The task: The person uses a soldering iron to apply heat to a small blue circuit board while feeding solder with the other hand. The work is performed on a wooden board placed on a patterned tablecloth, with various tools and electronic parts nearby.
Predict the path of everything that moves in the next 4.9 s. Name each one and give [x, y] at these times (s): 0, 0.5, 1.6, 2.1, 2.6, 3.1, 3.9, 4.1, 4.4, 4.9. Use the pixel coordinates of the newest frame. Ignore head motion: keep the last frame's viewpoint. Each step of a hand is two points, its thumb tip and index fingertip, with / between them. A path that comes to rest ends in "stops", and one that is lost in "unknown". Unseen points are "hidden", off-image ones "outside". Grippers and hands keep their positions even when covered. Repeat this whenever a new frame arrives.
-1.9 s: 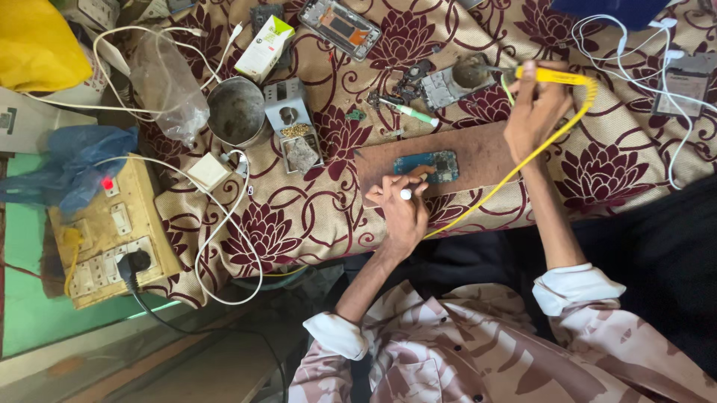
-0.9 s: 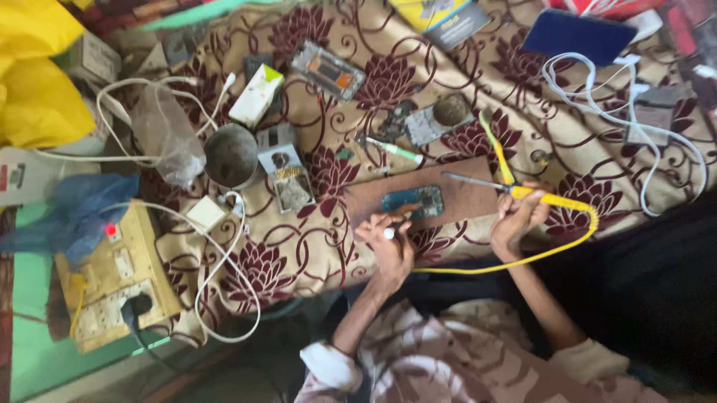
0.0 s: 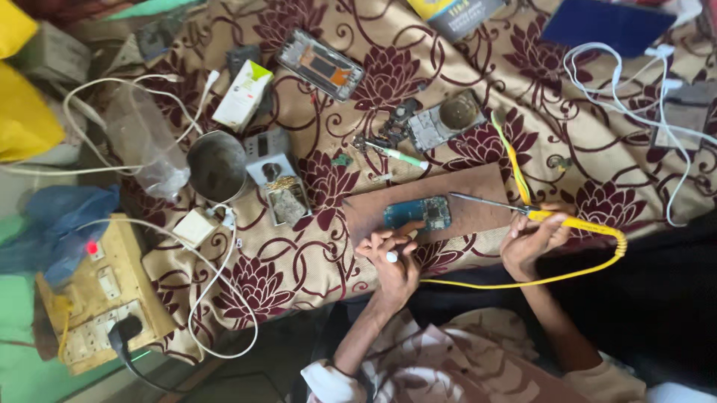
left hand: [406, 248]/[406, 240] [403, 245]/[404, 240] [401, 228]/[401, 224] [408, 226]/[410, 220] [409, 227]/[410, 218] [409, 223]/[408, 216] [413, 218]/[412, 215] [412, 219]/[416, 216] [415, 219]/[413, 216] [405, 222]/[401, 218]
right hand: [563, 219]/[543, 212] [554, 214]/[539, 211] [534, 191]/[520, 192] [522, 190]/[518, 196] [487, 168]/[494, 180] [504, 174]/[503, 180] [505, 97]/[504, 104] [514, 92]/[512, 100] [498, 95]/[497, 96] [547, 171]/[535, 171]

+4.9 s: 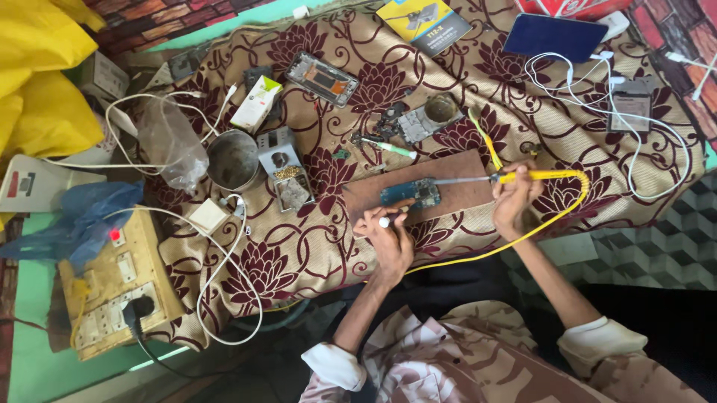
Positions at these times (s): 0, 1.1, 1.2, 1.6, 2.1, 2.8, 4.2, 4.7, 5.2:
right hand: [527, 166]/[516, 168] [519, 174]/[510, 183] [520, 172]/[511, 182] [524, 172]/[514, 181] [522, 173]/[511, 182] [525, 174]/[513, 183] [518, 172]/[507, 183] [518, 173]/[509, 186] [505, 174]/[505, 187]

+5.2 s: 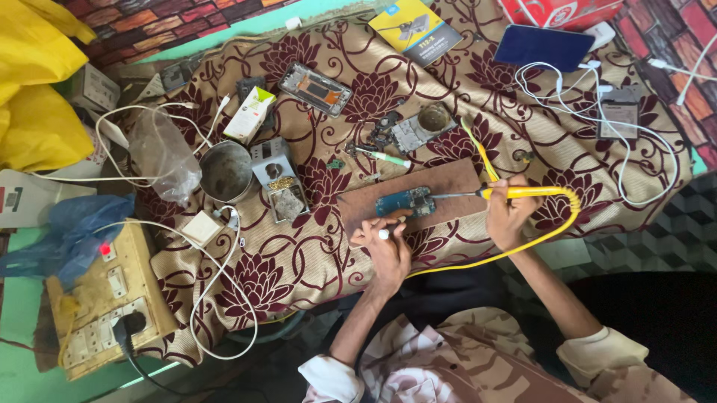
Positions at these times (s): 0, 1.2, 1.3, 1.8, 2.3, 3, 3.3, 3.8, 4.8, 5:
right hand: [499, 181]/[499, 194] [471, 121]/[473, 121] [466, 113]/[470, 114] [465, 115]/[468, 121] [491, 116]/[480, 122] [513, 178]/[497, 186] [509, 179]/[494, 189] [508, 181]/[495, 192] [506, 173]/[497, 183] [510, 175]/[503, 185]

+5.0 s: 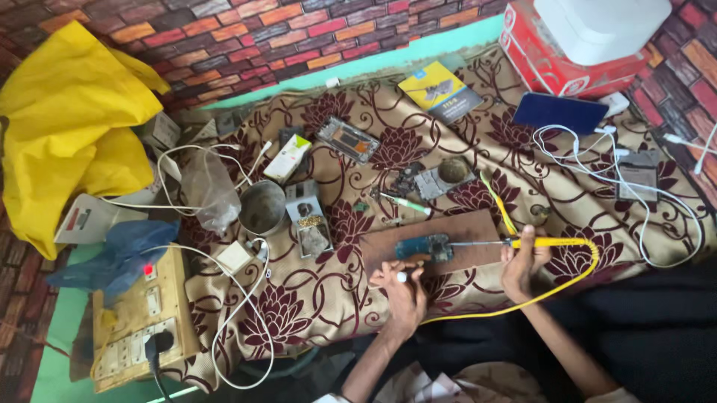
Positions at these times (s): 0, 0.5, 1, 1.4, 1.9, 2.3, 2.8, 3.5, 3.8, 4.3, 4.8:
right hand: [530, 227]/[523, 237] [537, 234]/[542, 232] [532, 243]/[534, 240] [537, 242]/[540, 237] [529, 240]/[534, 242] [526, 238]/[527, 240] [528, 241]/[532, 239] [531, 242]/[528, 241] [533, 240]/[533, 240] [538, 243]/[542, 236] [529, 246]/[532, 242]

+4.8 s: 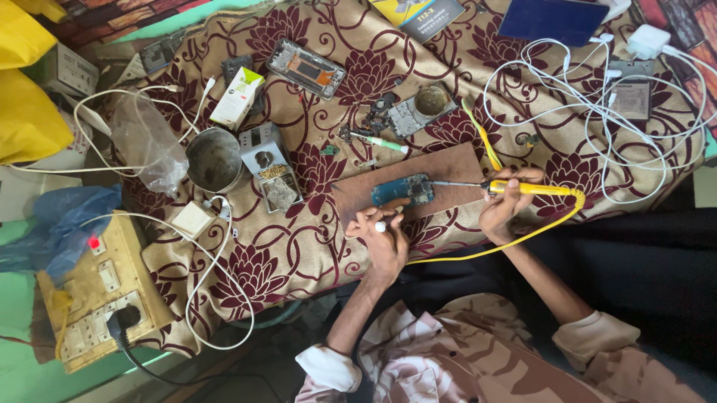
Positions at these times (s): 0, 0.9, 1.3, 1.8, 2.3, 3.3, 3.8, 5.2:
right hand: [511, 178]/[515, 174] [507, 179]/[505, 176] [507, 179]/[505, 174] [517, 172]/[516, 172] [519, 172]/[517, 172] [515, 171]/[515, 169] [513, 171]/[512, 170] [521, 149]/[510, 157]

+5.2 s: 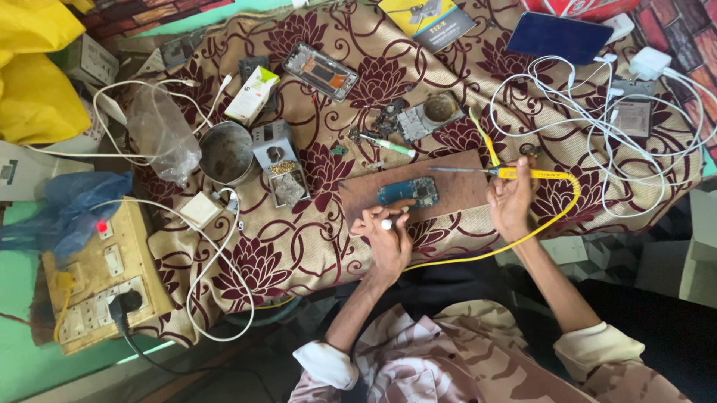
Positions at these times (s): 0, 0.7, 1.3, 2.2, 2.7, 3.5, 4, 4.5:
right hand: [524, 162]/[513, 169] [524, 165]/[513, 177] [520, 162]/[511, 174] [524, 170]/[524, 171] [527, 168]/[513, 177] [527, 171]/[515, 177] [521, 174]/[509, 172] [507, 169]/[506, 161]

